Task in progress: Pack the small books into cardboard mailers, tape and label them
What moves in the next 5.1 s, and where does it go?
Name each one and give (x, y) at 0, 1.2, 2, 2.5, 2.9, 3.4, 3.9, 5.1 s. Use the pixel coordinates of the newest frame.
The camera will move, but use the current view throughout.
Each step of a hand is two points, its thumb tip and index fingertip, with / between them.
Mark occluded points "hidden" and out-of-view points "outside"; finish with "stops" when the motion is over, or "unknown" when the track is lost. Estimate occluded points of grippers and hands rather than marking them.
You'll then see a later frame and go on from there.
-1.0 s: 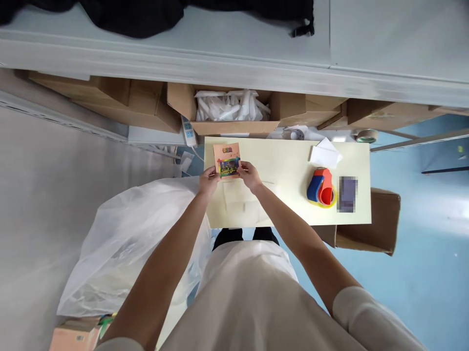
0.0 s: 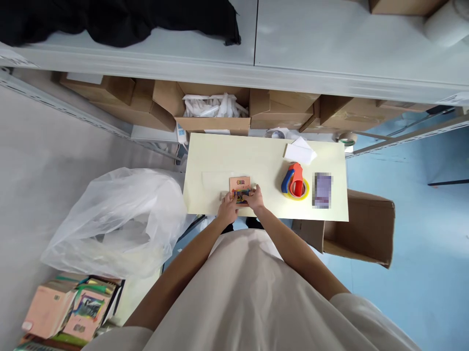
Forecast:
small orange book: (240, 189) (243, 187) (241, 190) (207, 155) (199, 147) (204, 146) stops
translucent white foam wrap: (224, 185) (244, 186) (241, 188) (205, 152) (198, 144) (199, 143) (191, 148) (191, 148)
left hand: (237, 211)/(237, 196) (235, 196)/(236, 191) (233, 198)/(236, 194) (203, 163)/(207, 166) (191, 147)/(194, 150) (201, 169)/(197, 158) (210, 209)/(209, 197) outside

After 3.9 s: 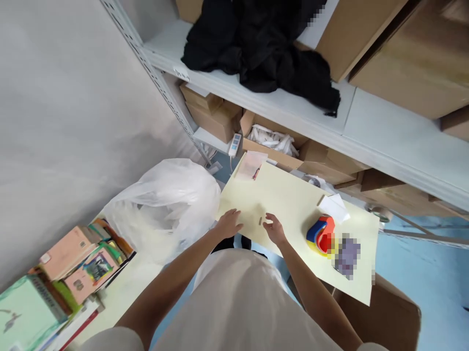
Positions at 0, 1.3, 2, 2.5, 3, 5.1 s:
cardboard mailer box with white labels: hidden outside outside outside outside (306, 234)
left hand: (241, 225)/(241, 213) outside outside outside outside (267, 214)/(259, 201)
right hand: (263, 223)/(265, 215) (129, 325)/(129, 318) outside outside outside (311, 240)/(326, 227)

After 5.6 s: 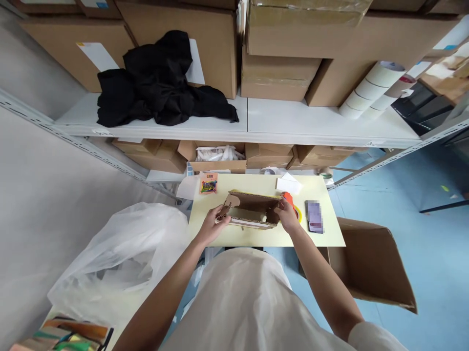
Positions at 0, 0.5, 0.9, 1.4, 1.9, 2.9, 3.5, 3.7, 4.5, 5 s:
left hand: (228, 216)/(224, 206) (230, 227)/(228, 210) (227, 229)/(219, 210) (230, 226)/(227, 207) (231, 219)/(227, 207) (231, 214)/(227, 213) (236, 228)/(225, 204) (233, 220)/(224, 200) (231, 217)/(228, 199) (231, 211)/(229, 197)

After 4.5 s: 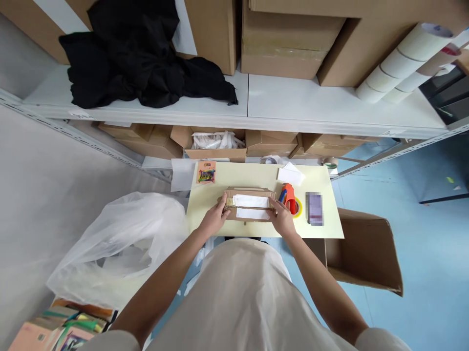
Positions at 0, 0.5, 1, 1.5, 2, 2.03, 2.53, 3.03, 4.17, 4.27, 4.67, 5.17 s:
cardboard mailer box with white labels: (249, 206) (249, 205) (249, 209) (249, 209) (249, 212) (249, 212) (241, 217) (243, 219) (244, 217) (244, 217) (246, 215) (252, 211)
orange and blue tape dispenser: (289, 200) (289, 200) (289, 200) (289, 197) (288, 191) (284, 192) (257, 206) (256, 207) (254, 207) (254, 208) (255, 207) (295, 209)
left hand: (228, 209)/(226, 191) (229, 203)/(227, 188) (235, 210)/(233, 194) (245, 221)/(247, 202) (244, 224)/(248, 205) (244, 224)/(248, 205) (239, 209)/(240, 199) (235, 198)/(236, 200) unknown
right hand: (270, 208)/(269, 196) (268, 204)/(268, 191) (269, 208)/(265, 196) (279, 201)/(284, 205) (296, 196)/(295, 203) (294, 195)/(295, 203) (266, 195)/(277, 205) (263, 198)/(275, 206) (257, 200)/(266, 210) (257, 201)/(265, 209) (256, 199)/(265, 208) (294, 202)/(306, 213)

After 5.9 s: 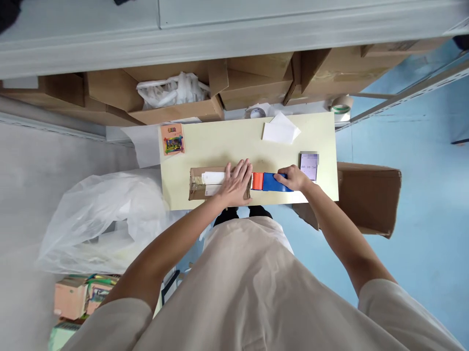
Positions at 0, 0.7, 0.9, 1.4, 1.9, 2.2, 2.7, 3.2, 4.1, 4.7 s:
cardboard mailer box with white labels: (218, 184) (219, 184) (219, 184) (220, 186) (220, 188) (222, 186) (223, 181) (225, 177) (219, 184) (219, 193)
orange and blue tape dispenser: (271, 181) (274, 184) (274, 182) (280, 172) stops
left hand: (252, 199)/(252, 166) (250, 199)/(255, 182) (251, 198)/(254, 184) (256, 201)/(255, 169) (210, 201)/(178, 175) (207, 200)/(199, 182) (190, 180)/(198, 177) (193, 192)/(195, 181) (192, 177)/(184, 169) (209, 199)/(204, 191)
right hand: (274, 175)/(283, 183) (270, 178)/(282, 181) (259, 178)/(266, 180) (277, 183)/(281, 179) (265, 193)/(277, 172) (241, 198)/(251, 175) (253, 173)/(254, 170) (258, 190)/(262, 175) unknown

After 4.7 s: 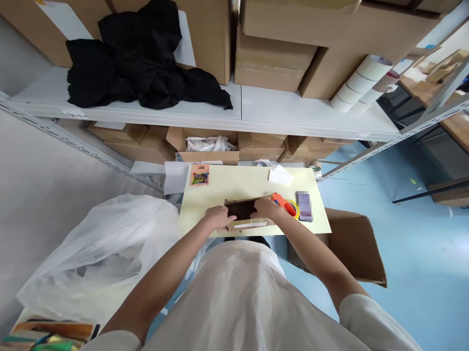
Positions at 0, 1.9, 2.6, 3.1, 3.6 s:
small orange book: (200, 175) (200, 175) (200, 176) (218, 169) (234, 215)
translucent white foam wrap: (177, 177) (191, 170) (198, 171) (224, 164) (238, 206)
cardboard mailer box with white labels: (243, 214) (242, 201) (241, 201) (241, 199) (248, 196)
left hand: (235, 217)/(228, 213) (194, 179)/(193, 178) (199, 188)/(193, 180) (198, 187)/(199, 176) (223, 211)/(231, 202)
right hand: (250, 217)/(254, 213) (255, 215)/(268, 193) stops

